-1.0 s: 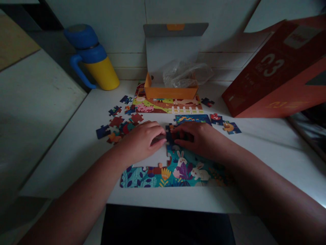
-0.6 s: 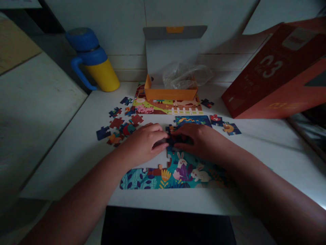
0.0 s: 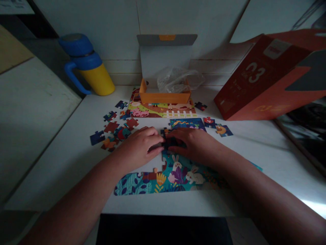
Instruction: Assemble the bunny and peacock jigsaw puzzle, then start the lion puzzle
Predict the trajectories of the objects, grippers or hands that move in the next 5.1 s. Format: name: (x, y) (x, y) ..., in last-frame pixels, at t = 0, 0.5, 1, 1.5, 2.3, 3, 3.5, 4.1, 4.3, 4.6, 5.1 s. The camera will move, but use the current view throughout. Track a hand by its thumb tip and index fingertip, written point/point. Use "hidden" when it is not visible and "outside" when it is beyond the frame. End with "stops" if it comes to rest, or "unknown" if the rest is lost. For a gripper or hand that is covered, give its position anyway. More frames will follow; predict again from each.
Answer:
red and teal edge puzzle piece: (122, 133) (122, 133) (121, 134) (120, 134) (122, 150) (125, 168) stops
left hand: (161, 147)/(163, 145) (161, 148)/(164, 145) (149, 139)/(150, 136) (126, 140)/(119, 132) unknown
right hand: (171, 148)/(166, 139) (171, 148)/(167, 140) (171, 148)/(166, 139) (171, 147)/(167, 139) (171, 147)/(167, 138) (171, 147)/(167, 138) (171, 148)/(167, 138) (200, 124)/(198, 115) (213, 125)/(214, 117) (215, 126)/(214, 120) (210, 124)/(219, 120)

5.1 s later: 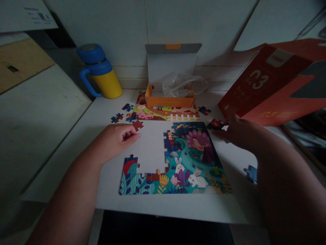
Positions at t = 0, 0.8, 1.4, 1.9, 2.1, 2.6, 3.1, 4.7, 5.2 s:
puzzle piece with red animal: (216, 125) (164, 145) (129, 143) (128, 152) stops
dark navy and maroon puzzle piece: (204, 110) (204, 110) (203, 111) (207, 117) (208, 117) (210, 118) hidden hidden (177, 131)
left hand: (139, 136)/(134, 140) (160, 147)/(161, 148) (133, 139)/(131, 140) (129, 146)/(129, 147) (130, 146)/(130, 147) (132, 149)/(130, 147) (133, 141)/(132, 139) (132, 135)/(133, 136) (147, 142)/(149, 134)
right hand: (214, 128)/(223, 125) (167, 152)/(170, 149) (201, 118)/(201, 113) (207, 120)/(208, 119) stops

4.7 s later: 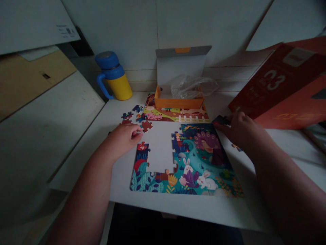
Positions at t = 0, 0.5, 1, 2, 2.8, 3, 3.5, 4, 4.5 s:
dark navy and maroon puzzle piece: hidden (185, 132) (162, 147) (144, 138) stops
brown tree trunk puzzle piece: (146, 126) (146, 126) (146, 126) (146, 126) (146, 126) (147, 127) (162, 135) stops
left hand: (142, 134)/(142, 136) (156, 142)/(158, 134) (161, 145)/(159, 144) (142, 137)/(144, 133) (123, 120)/(125, 120) (141, 128)/(142, 127) (160, 144)/(162, 136) (119, 120)/(127, 119) (116, 128)/(108, 134)

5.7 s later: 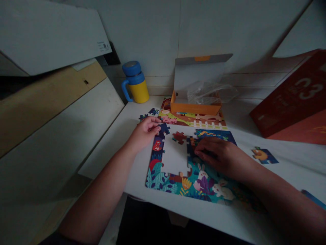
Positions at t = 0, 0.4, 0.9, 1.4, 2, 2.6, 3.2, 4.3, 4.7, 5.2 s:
brown tree trunk puzzle piece: (179, 137) (179, 137) (179, 137) (179, 137) (179, 137) (179, 137) (176, 137) (175, 137) (171, 148) (169, 151)
dark blue corner puzzle piece: (164, 129) (156, 125) (161, 130) stops
left hand: (160, 128)/(160, 123) (152, 126)/(152, 122) (157, 128)/(160, 126) (157, 130)/(160, 127) (158, 132)/(161, 132) (157, 132)/(160, 132) (157, 132)/(160, 132) (156, 131)/(159, 131) (157, 132)/(159, 132) (162, 138)/(160, 135)
right hand: (198, 153)/(195, 154) (198, 153)/(196, 155) (198, 154)/(195, 155) (197, 153)/(195, 155) (198, 153)/(195, 156) (186, 141)/(185, 137) (179, 142)/(181, 137) (176, 142)/(169, 135) (174, 149)/(172, 146) (173, 152)/(171, 149)

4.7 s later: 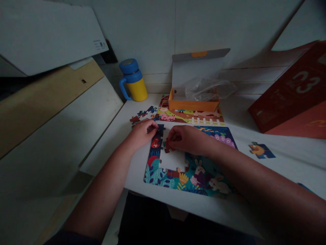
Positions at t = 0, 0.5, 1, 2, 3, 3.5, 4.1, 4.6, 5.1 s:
left hand: (155, 129)/(157, 129) (160, 135)/(158, 133) (160, 136)/(158, 133) (160, 136)/(158, 133) (118, 118)/(123, 113) (139, 121)/(131, 119) (140, 121)/(130, 121) (140, 121)/(131, 121) (140, 114)/(135, 111)
right hand: (171, 145)/(170, 143) (171, 148)/(169, 146) (172, 147)/(172, 147) (166, 152)/(165, 150) (166, 152)/(168, 148) stops

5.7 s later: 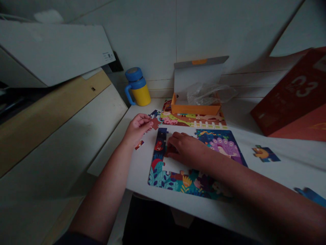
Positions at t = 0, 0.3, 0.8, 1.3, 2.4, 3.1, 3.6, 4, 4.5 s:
reddish-brown puzzle piece with teal corner: (154, 123) (158, 125) (170, 139) (178, 151) (174, 165) (169, 164) (169, 166) stops
left hand: (154, 124)/(149, 120) (157, 127)/(155, 119) (165, 141)/(166, 133) (165, 140)/(164, 137) (165, 143)/(164, 141) stops
right hand: (169, 154)/(171, 150) (174, 140)/(171, 136) (173, 136)/(172, 137) (174, 149)/(167, 142) (177, 160)/(169, 161) (173, 172)/(165, 166) (169, 166)/(164, 166) (168, 167)/(164, 166) (172, 170)/(169, 163)

